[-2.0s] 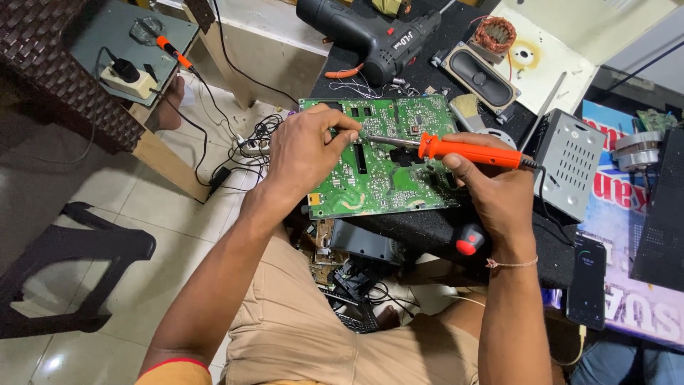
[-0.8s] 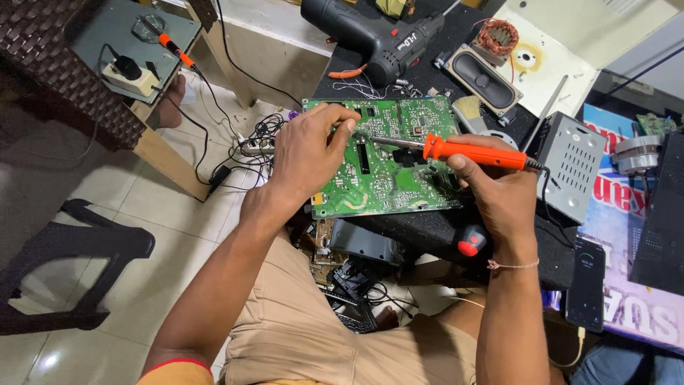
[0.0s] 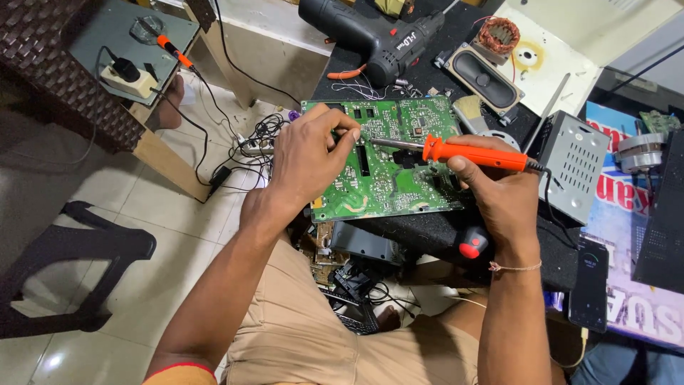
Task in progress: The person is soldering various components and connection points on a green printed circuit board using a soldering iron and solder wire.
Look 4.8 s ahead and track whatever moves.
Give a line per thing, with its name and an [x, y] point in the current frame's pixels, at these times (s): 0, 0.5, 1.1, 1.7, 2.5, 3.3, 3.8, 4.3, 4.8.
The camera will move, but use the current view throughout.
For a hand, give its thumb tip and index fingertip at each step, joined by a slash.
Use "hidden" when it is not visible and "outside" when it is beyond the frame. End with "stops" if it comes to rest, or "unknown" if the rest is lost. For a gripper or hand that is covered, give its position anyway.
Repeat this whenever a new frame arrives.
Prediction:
orange soldering iron: [453, 152] [454, 152] [455, 152] [445, 155] [446, 153] [444, 153] [441, 153] stops
right hand: [445, 154]/[455, 136] [447, 155]/[457, 137] [449, 153]/[458, 136] [440, 158]/[450, 138] [436, 158]/[446, 138] [434, 159]/[445, 138] [433, 158]/[440, 139] stops

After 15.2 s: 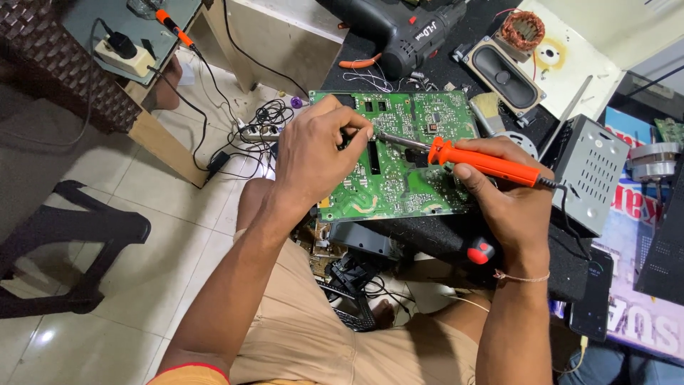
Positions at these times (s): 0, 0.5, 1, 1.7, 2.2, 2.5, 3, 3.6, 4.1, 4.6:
orange soldering iron: [460, 157] [456, 160] [457, 161] [457, 161] [473, 154] [496, 151] [513, 151] [521, 151] [561, 145] [574, 147]
short piece of solder wire: [372, 133] [371, 133] [372, 133] [372, 131] [372, 128] [371, 120] [374, 83] hidden hidden hidden
left hand: [363, 133]/[366, 130] [362, 132]/[366, 131] [363, 132]/[366, 132] [363, 133]/[366, 131] [364, 130]/[366, 129] [363, 125]/[366, 123] [367, 88]/[372, 78] [378, 73]/[383, 79] [427, 81]/[426, 81] [426, 85]/[423, 72]
right hand: [450, 163]/[459, 141] [445, 168]/[453, 146] [452, 168]/[456, 147] [450, 168]/[458, 147] [468, 162]/[474, 143] [497, 156]/[499, 141] [517, 155]/[520, 141] [525, 153]/[528, 142] [569, 150]/[571, 136] [583, 150]/[586, 137]

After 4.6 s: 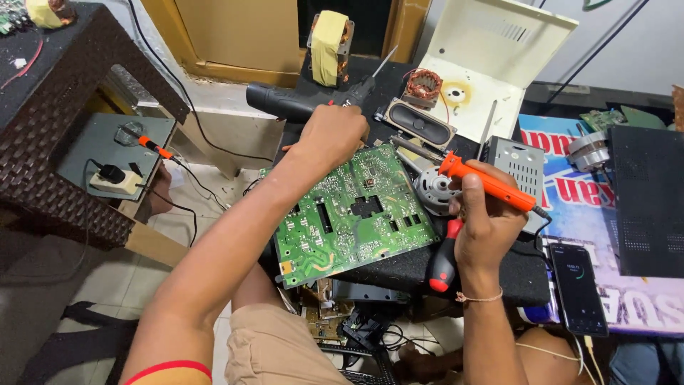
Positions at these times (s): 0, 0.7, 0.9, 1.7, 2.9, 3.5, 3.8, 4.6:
left hand: [358, 146]/[353, 137] [358, 131]/[350, 133] [357, 130]/[350, 131] [360, 134]/[359, 134] [294, 154]/[302, 154] [289, 142]/[305, 144] [258, 143]/[276, 132] [274, 192]/[274, 185]

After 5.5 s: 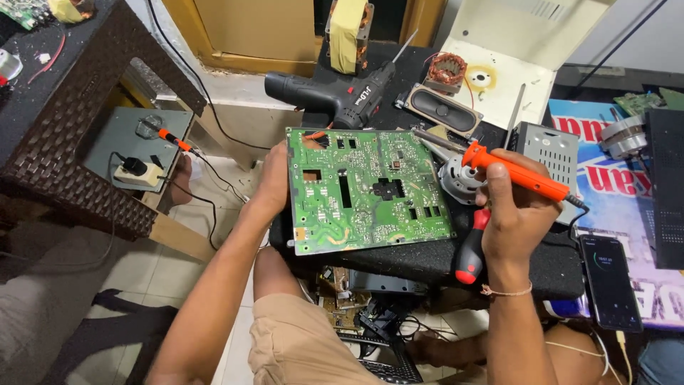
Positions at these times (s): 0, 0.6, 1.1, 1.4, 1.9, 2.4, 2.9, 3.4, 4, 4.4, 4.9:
orange soldering iron: [487, 161] [492, 163] [497, 164] [495, 165] [499, 163] [501, 163] [518, 159] stops
left hand: [318, 165]/[324, 154] [267, 151]/[263, 151] [292, 117]/[294, 113] [314, 122]/[327, 117] [356, 127]/[367, 115] [388, 117]/[397, 114] [386, 131]/[390, 132] [391, 130]/[397, 130] [385, 136]/[393, 135] [306, 208]/[298, 173] [323, 226]/[294, 253]
right hand: [496, 164]/[498, 158] [499, 164]/[502, 153] [502, 164]/[503, 153] [501, 165]/[502, 154] [506, 163]/[507, 152] [508, 165]/[510, 155] [528, 163]/[529, 155] [532, 162]/[531, 155] [525, 160]/[527, 155] [534, 164]/[534, 162] [531, 163]/[530, 160]

